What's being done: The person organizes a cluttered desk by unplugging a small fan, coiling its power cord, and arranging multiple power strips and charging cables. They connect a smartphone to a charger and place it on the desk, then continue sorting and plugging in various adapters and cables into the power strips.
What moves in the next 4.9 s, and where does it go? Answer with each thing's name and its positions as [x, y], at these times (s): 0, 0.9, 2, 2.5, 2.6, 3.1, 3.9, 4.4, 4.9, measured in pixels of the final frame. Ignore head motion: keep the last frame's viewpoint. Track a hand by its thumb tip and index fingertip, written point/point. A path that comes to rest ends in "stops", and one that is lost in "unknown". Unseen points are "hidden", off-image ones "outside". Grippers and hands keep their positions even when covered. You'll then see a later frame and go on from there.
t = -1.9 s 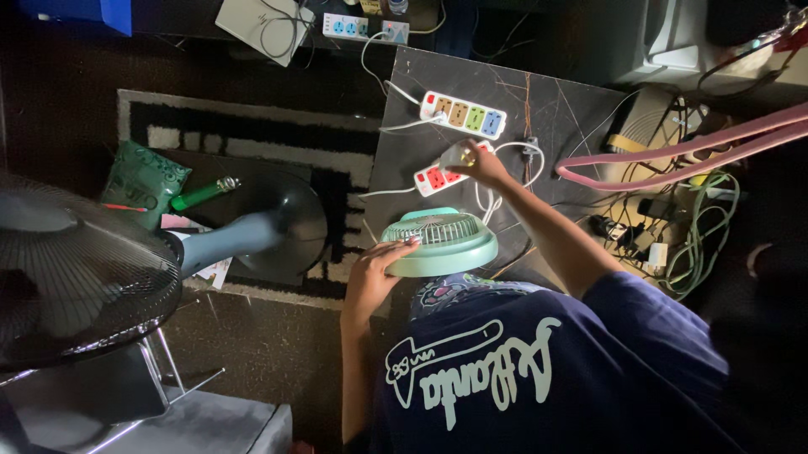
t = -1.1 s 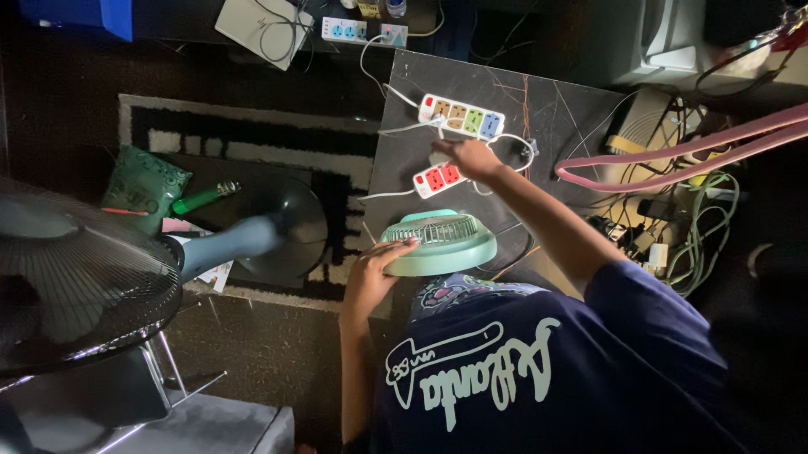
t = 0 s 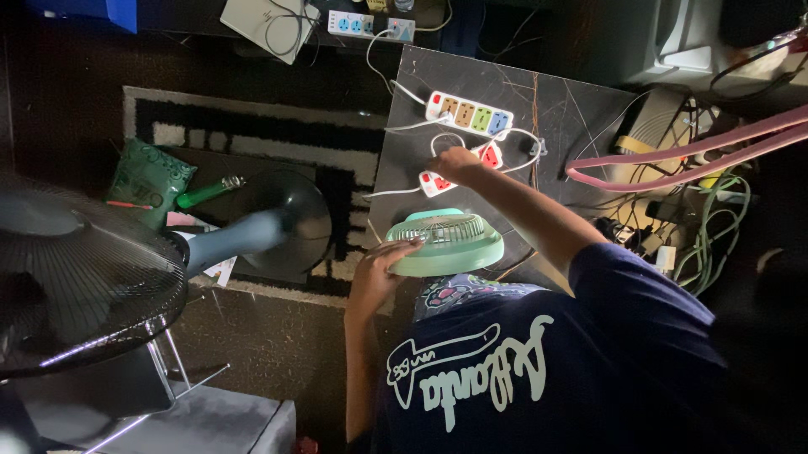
mint green portable fan: [443, 242] [446, 242] [425, 235] [392, 224] [385, 222] [385, 252] [391, 189] [320, 189] [339, 171]
white charging cable: [530, 145] [530, 145] [498, 166] [524, 164] [527, 166] [611, 192] [478, 258] [494, 272] [509, 252]
left hand: [414, 270]/[420, 242] [416, 274]/[422, 246] [385, 234]/[378, 228] [295, 224]/[309, 223] [274, 222]/[294, 214] [250, 256]/[275, 235] [263, 196]/[268, 145] [338, 166]/[347, 148] [332, 185]/[350, 157]
right hand: [441, 171]/[434, 168] [440, 176]/[440, 177] [487, 149]/[489, 144] [593, 169]/[535, 158] [595, 177]/[541, 170] [538, 252]/[517, 221] [511, 189]/[497, 197] [500, 230]/[493, 190] [536, 268]/[531, 256]

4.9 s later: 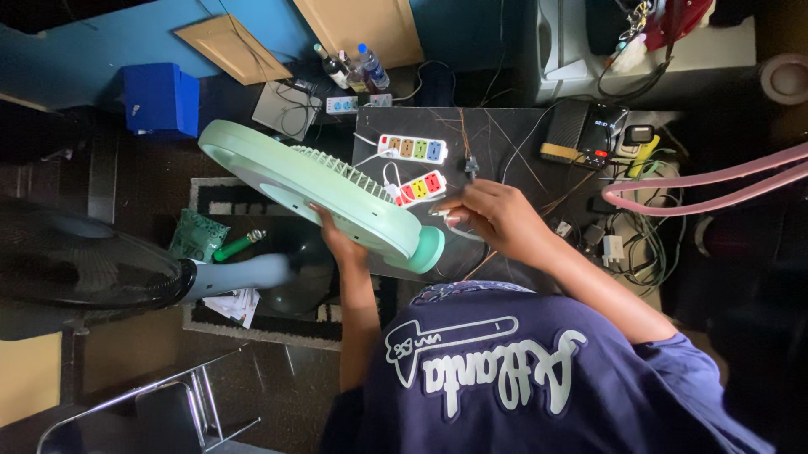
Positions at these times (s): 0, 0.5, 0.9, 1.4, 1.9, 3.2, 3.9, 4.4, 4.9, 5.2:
mint green portable fan: [321, 197] [318, 204] [356, 235] [380, 241] [392, 242] [385, 250] stops
white charging cable: [465, 233] [483, 227] [521, 219] [536, 225] [558, 228] [519, 192] [518, 175] [522, 168] [529, 161] [547, 159]
black smartphone: [602, 134] [602, 134] [602, 134] [602, 134] [602, 134] [602, 134] [602, 134] [723, 69] outside outside
left hand: [316, 208]/[333, 190] [305, 233]/[310, 222] [337, 257]/[326, 253] [360, 247]/[355, 239] [370, 245]/[366, 233] [566, 208]/[573, 202] [552, 205]/[556, 200] [571, 190]/[574, 186] [571, 174]/[576, 158] [621, 172]/[627, 134]
right hand: [457, 220]/[447, 208] [511, 176]/[504, 164] [603, 134]/[598, 130] [669, 141]/[662, 133] [759, 157]/[745, 162] [651, 132]/[649, 129] [649, 102]/[668, 92] [650, 91]/[657, 96] [748, 66]/[757, 62] [686, 121]/[683, 120]

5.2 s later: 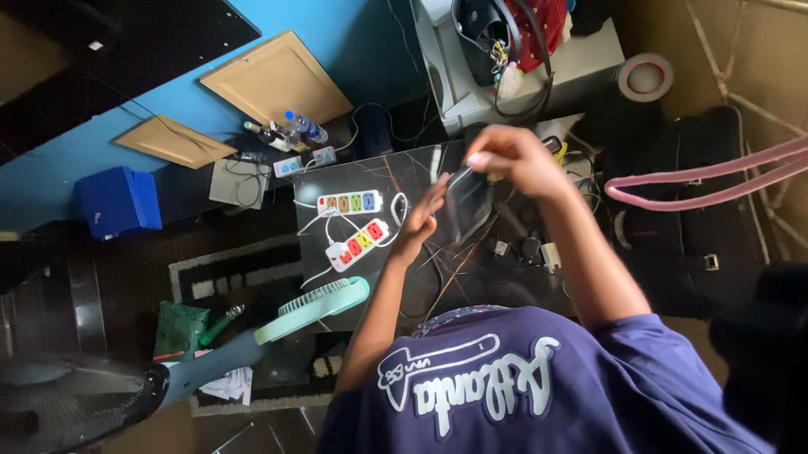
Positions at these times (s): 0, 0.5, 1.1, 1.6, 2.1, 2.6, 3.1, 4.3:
white charging cable: [399, 209] [412, 214] [440, 266] [418, 249] [407, 271] [398, 286] [397, 279] [410, 275]
black smartphone: [468, 202] [409, 248] [387, 246] [388, 243] [381, 234] [384, 208] [389, 208] [366, 203]
left hand: [430, 224]/[443, 179] [367, 253]/[422, 229] [331, 257]/[381, 227] [336, 253]/[384, 221] [344, 234]/[397, 221] [323, 220]/[393, 189] [324, 218]/[395, 188] [309, 243]/[360, 163]
right hand: [476, 163]/[475, 161] [432, 212]/[426, 205] [445, 227]/[432, 234] [406, 273]/[402, 276] [403, 282]/[410, 269] [397, 268]/[401, 259] [397, 268]/[404, 260] [415, 255]/[416, 246]

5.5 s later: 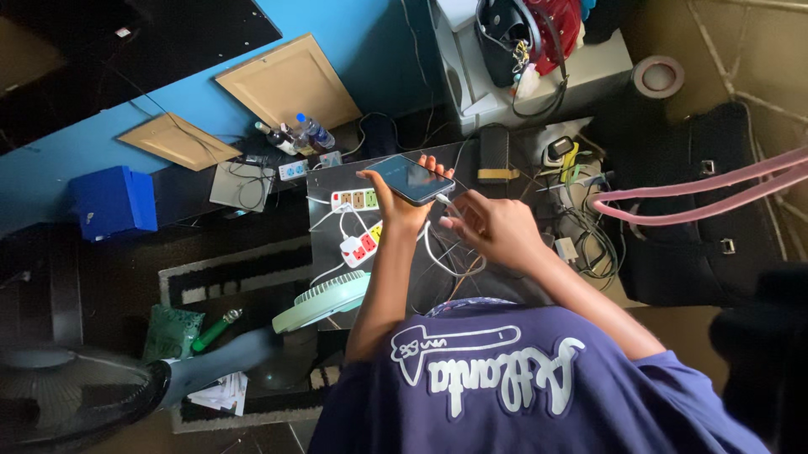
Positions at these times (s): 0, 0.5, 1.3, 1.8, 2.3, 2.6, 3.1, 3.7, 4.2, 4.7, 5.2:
white charging cable: [442, 262] [445, 249] [451, 239] [438, 198] [420, 195] [385, 164] [444, 171] [447, 162] [456, 120] [448, 118] [448, 121]
black smartphone: [410, 178] [417, 183] [423, 160] [434, 87] [418, 144] [434, 157] [544, 147] [586, 140] [601, 118] [600, 128] [589, 124]
left hand: [355, 174]/[420, 164] [365, 176]/[431, 167] [419, 196]/[430, 160] [447, 231]/[435, 221] [422, 191]/[421, 181] [421, 164]/[416, 150] [439, 168]/[431, 154] [457, 147]/[440, 159] [519, 178]/[477, 140] [520, 177]/[480, 135] [512, 192]/[482, 154]
right hand: [453, 227]/[464, 210] [457, 216]/[452, 202] [441, 227]/[443, 154] [428, 136]/[439, 70] [438, 173]/[441, 129] [433, 189]/[458, 162] [514, 162]/[532, 171] [560, 139]/[557, 148] [572, 116]/[571, 126] [568, 124]/[568, 135] [555, 126]/[562, 137]

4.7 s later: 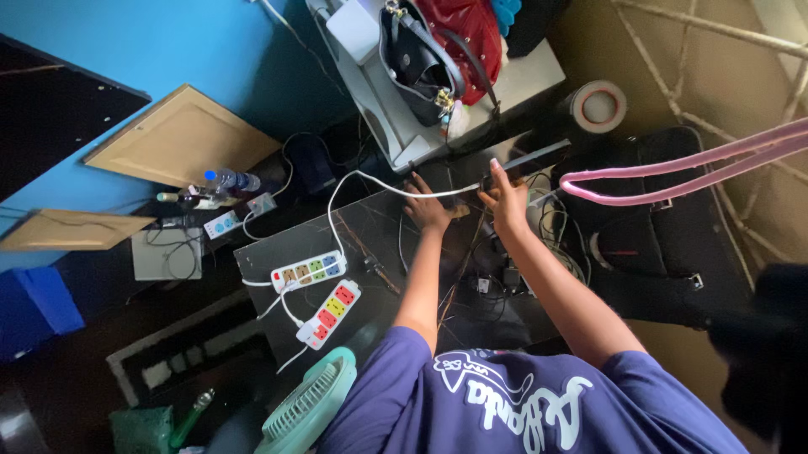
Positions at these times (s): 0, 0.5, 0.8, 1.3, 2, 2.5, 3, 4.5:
white charging cable: [370, 178] [373, 183] [365, 199] [362, 220] [352, 245] [355, 229] [366, 222] [407, 241]
black smartphone: [528, 163] [515, 160] [491, 162] [460, 167] [441, 174] [451, 167] [465, 165] [480, 179]
black power bank with tan tape: [442, 197] [439, 206] [433, 233] [431, 262] [442, 250] [444, 249] [444, 249] [464, 253]
left hand: [461, 206]/[410, 173] [457, 222]/[418, 188] [450, 249]/[426, 210] [451, 273]/[429, 233] [447, 269]/[433, 228] [446, 271]/[434, 230] [445, 274]/[437, 236] [455, 285]/[430, 253]
right hand: [495, 165]/[498, 170] [482, 170]/[492, 174] [464, 177]/[469, 175] [433, 189]/[473, 187] [414, 197]/[451, 196] [421, 183]/[470, 177] [436, 184]/[490, 155] [522, 263]/[530, 246]

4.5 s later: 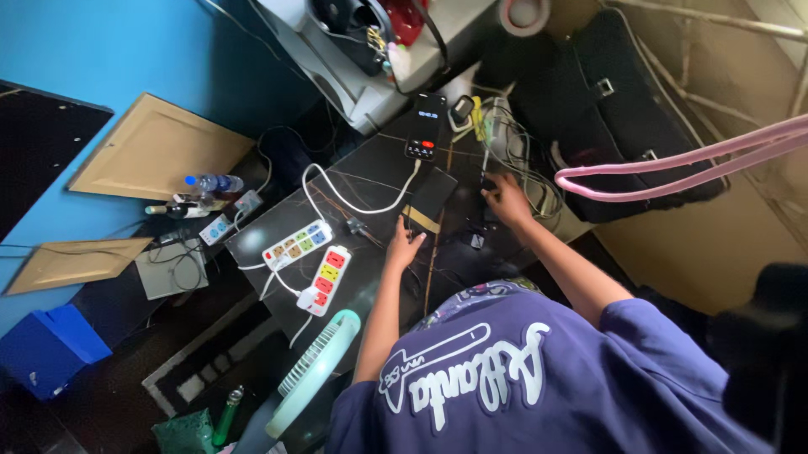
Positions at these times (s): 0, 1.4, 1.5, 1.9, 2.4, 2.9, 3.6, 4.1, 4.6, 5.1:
black power bank with tan tape: [429, 201] [445, 205] stops
white charger adapter: hidden [519, 204] [522, 202] [522, 196] [534, 217] [575, 209] hidden hidden hidden hidden
pale green cable: [511, 145] [511, 145] [511, 145] [511, 145] [511, 145] [470, 193] [461, 183] [446, 192] [421, 207] [421, 207]
thin dark cable: hidden [440, 182] [432, 175] [453, 185] [482, 199] [472, 192] [496, 174] [441, 211] [390, 274] [357, 311]
left hand: [428, 233]/[398, 210] [445, 222]/[433, 206] [441, 221]/[427, 208] [445, 212]/[427, 199] [464, 188]/[477, 184] [434, 187]/[451, 187] [490, 198]/[503, 197] [453, 236]/[464, 223] [397, 297]/[410, 289] [367, 326]/[383, 313]
right hand: [484, 194]/[488, 176] [513, 217]/[520, 182] [513, 215]/[520, 181] [525, 207]/[510, 173] [517, 223]/[502, 210] [558, 211]/[545, 196] [504, 197]/[503, 160] [493, 202]/[497, 196] [483, 192]/[482, 188] [492, 200]/[491, 188]

